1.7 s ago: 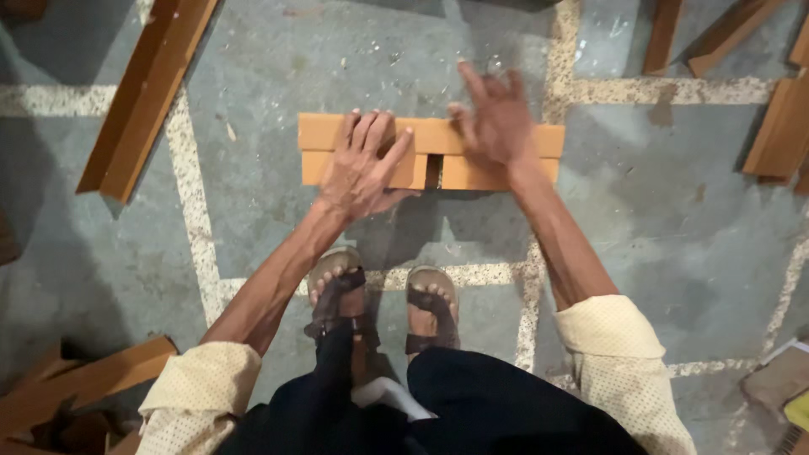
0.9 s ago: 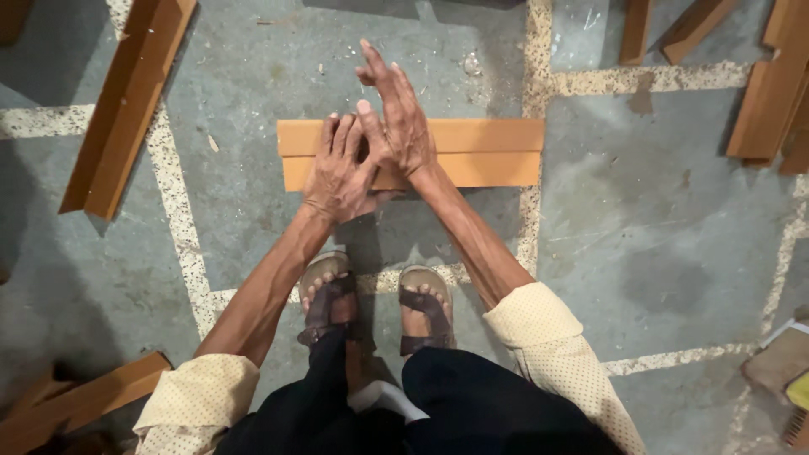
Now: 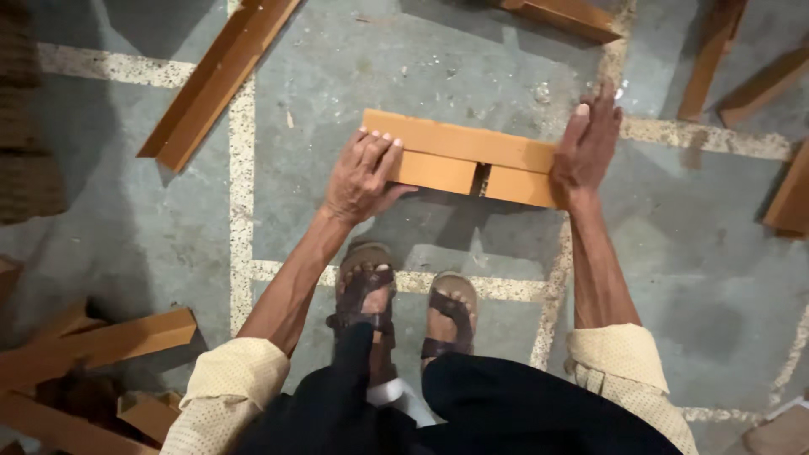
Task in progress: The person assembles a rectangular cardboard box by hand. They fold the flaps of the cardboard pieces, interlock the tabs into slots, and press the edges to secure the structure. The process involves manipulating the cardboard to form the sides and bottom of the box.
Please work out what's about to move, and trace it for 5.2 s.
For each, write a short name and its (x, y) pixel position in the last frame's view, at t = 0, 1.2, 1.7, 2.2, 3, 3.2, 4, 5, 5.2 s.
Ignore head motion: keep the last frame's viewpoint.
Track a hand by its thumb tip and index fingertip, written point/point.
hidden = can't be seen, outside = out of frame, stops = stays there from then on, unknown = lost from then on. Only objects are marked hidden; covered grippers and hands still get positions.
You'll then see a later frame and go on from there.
notched brown cardboard angle strip: (544, 10) (544, 10) (544, 10) (544, 10) outside (519, 25) outside outside outside
left hand: (411, 190)/(398, 141) (396, 184)/(379, 143) (392, 203)/(384, 152) (400, 187)/(380, 142) (405, 178)/(385, 139) (412, 182)/(389, 129) outside outside outside
right hand: (583, 109)/(610, 76) (411, 79)/(433, 29) (330, 93)/(340, 24) (447, 36)/outside (563, 40)/outside (568, 81)/(564, 59) (626, 61)/(626, 20) (614, 98)/(646, 92) (597, 178)/(613, 142)

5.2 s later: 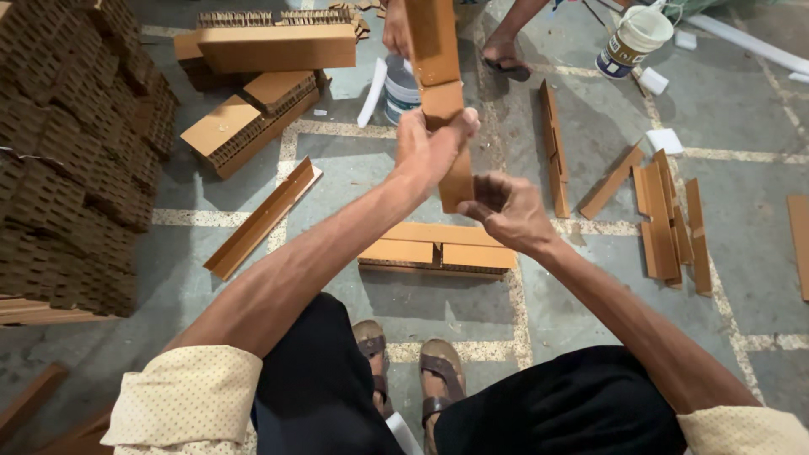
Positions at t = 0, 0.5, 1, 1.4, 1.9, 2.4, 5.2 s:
notched brown cardboard angle strip: (442, 96) (465, 97) (532, 112) (496, 140) (507, 144) (508, 158) (466, 197)
left hand: (471, 111)/(471, 122) (476, 153)/(476, 151) (469, 168)/(454, 91) (509, 122)/(519, 67) (514, 92)/(511, 78) (502, 85)/(501, 89) (482, 162)/(473, 165)
right hand: (464, 207)/(465, 194) (488, 174)/(534, 97) (499, 164)/(520, 102) (474, 186)/(489, 118) (492, 157)/(504, 136) (491, 155)/(501, 147) (477, 202)/(478, 200)

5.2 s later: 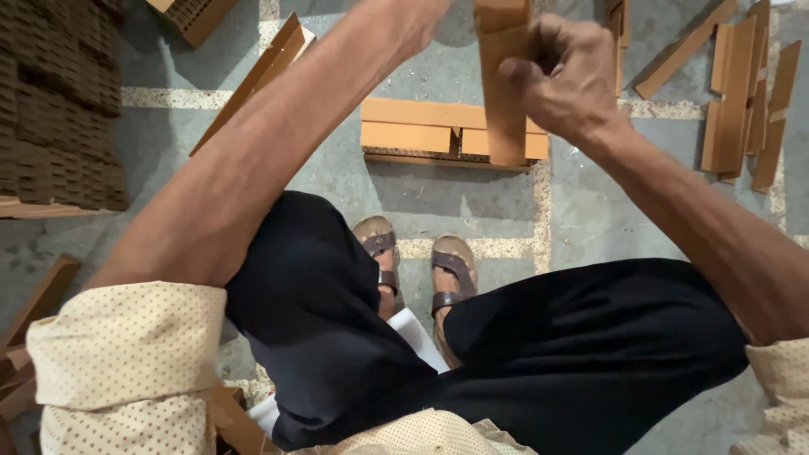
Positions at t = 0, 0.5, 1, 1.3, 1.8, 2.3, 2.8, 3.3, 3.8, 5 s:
notched brown cardboard angle strip: (503, 51) (504, 48) (505, 40) (498, 30) (488, 30) (521, 36) (446, 167) (451, 172) (445, 169) (451, 177)
left hand: outside/(511, 6) outside/(462, 16) (509, 25)/(513, 20) (502, 3)/(499, 11) (499, 18)/(487, 10) (403, 70)/(417, 53) (403, 173)/(405, 153) (406, 195)/(408, 125) (417, 200)/(416, 118) (424, 198)/(410, 133)
right hand: (512, 64)/(513, 60) (498, 104)/(503, 51) (495, 73)/(505, 60) (503, 82)/(514, 76) (499, 101)/(503, 84) (561, 191)/(567, 140) (518, 228)/(540, 205) (525, 186)/(550, 160) (523, 185)/(558, 153) (532, 192)/(560, 162)

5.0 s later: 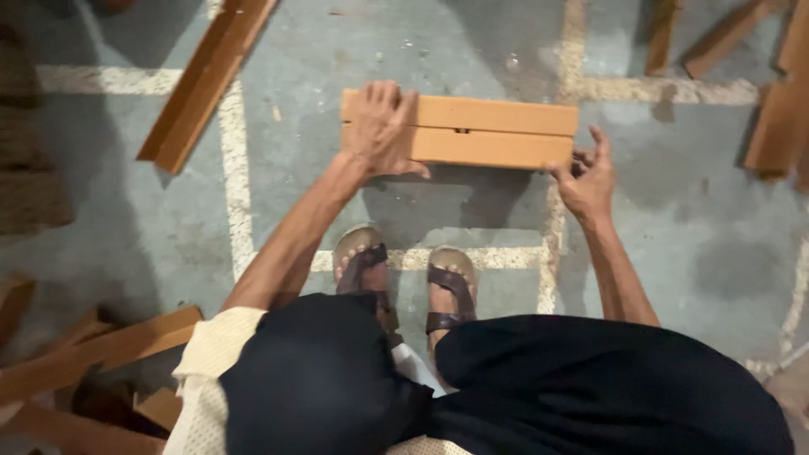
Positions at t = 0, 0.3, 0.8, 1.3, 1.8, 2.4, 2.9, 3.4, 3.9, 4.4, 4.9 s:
left hand: (424, 179)/(408, 97) (425, 180)/(408, 97) (444, 178)/(415, 92) (443, 173)/(416, 88) (448, 168)/(412, 90) (420, 110)/(409, 92) (423, 104)/(414, 86) (424, 108)/(414, 90) (421, 105)/(411, 88) (378, 94)/(353, 63) (341, 80)/(333, 93)
right hand: (552, 165)/(591, 128) (552, 165)/(590, 131) (554, 167)/(593, 133) (474, 100)/(505, 64) (468, 88)/(474, 84) (529, 75)/(531, 70) (532, 79)/(535, 68) (576, 85)/(575, 84) (474, 87)/(486, 79) (475, 89)/(479, 99) (481, 96)/(484, 97)

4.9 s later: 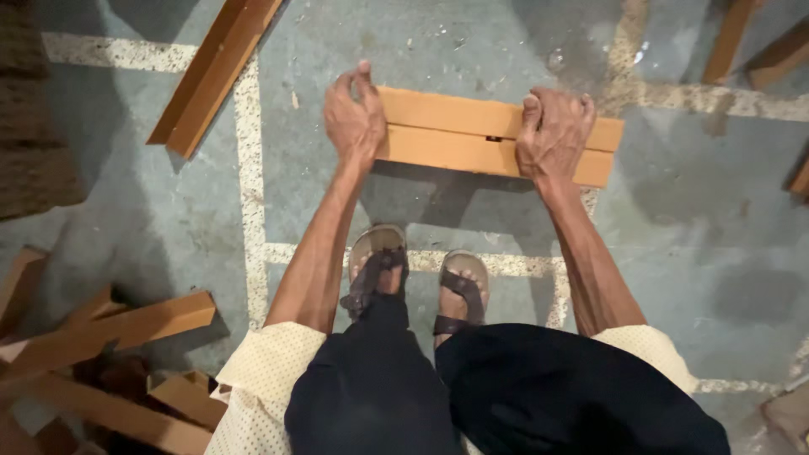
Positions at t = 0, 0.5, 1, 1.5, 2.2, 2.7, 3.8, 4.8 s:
left hand: (366, 67)/(354, 76) (343, 65)/(356, 104) (334, 62)/(351, 94) (338, 65)/(351, 93) (455, 194)/(449, 81) (449, 169)/(441, 86) stops
right hand: (531, 99)/(533, 97) (607, 93)/(622, 85) (667, 102)/(659, 97) (662, 106)/(632, 102) (498, 191)/(543, 99) (517, 176)/(538, 96) (504, 181)/(527, 92) (530, 183)/(572, 109)

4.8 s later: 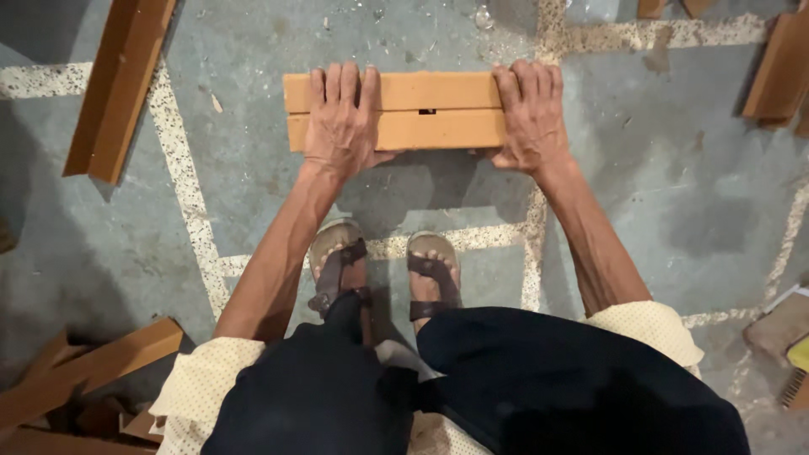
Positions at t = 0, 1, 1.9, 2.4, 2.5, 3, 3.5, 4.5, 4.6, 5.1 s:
left hand: (393, 150)/(368, 66) (390, 154)/(366, 66) (388, 155)/(365, 66) (392, 155)/(368, 67) (393, 152)/(369, 64) (397, 151)/(375, 64) (393, 152)/(372, 65) (399, 153)/(370, 69) (396, 158)/(365, 68) (383, 168)/(350, 62)
right hand: (477, 152)/(500, 69) (521, 143)/(532, 64) (541, 151)/(538, 65) (541, 153)/(536, 68) (547, 150)/(540, 66) (538, 154)/(544, 65) (528, 159)/(544, 65) (436, 145)/(443, 73) (437, 150)/(441, 73) (436, 149)/(439, 65)

